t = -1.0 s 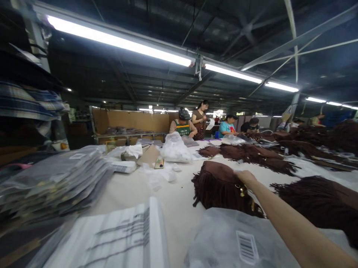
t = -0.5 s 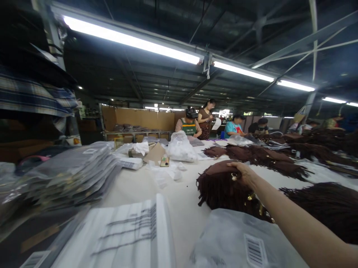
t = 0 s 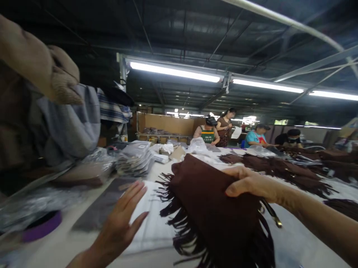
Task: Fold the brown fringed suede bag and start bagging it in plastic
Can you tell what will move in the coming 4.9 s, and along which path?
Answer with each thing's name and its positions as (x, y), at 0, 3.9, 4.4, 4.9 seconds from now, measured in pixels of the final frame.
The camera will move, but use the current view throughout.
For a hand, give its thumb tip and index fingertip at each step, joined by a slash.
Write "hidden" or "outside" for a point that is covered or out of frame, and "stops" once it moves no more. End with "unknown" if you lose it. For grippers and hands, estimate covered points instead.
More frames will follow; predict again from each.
brown fringed suede bag: (215, 208) outside outside outside

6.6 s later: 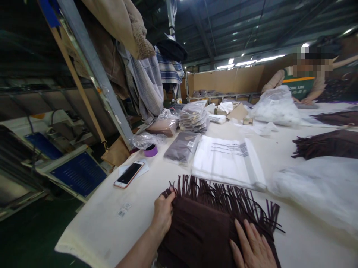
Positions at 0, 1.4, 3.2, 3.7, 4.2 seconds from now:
brown fringed suede bag: (207, 229) (221, 200) (232, 266) (227, 261) (228, 264)
left hand: (176, 191)/(179, 190) (201, 183)/(208, 192) (179, 256)/(195, 239) outside outside
right hand: (234, 249)/(231, 226) (256, 202)/(246, 210) unknown

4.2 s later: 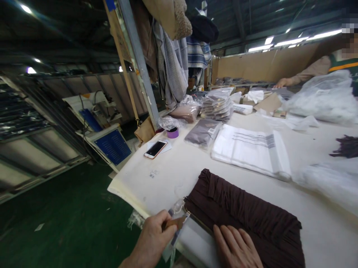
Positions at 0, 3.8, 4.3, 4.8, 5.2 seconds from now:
large translucent bag of plastic pieces: (331, 185) outside outside stops
left hand: (172, 228)/(171, 236) outside outside outside unknown

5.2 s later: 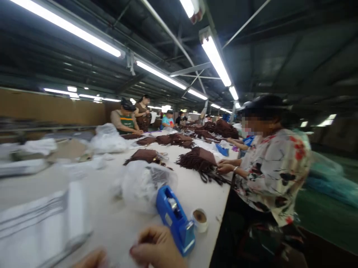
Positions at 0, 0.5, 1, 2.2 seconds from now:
small clear plastic sheet: (120, 259) outside hidden hidden
right hand: (127, 260)/(135, 255) outside outside unknown

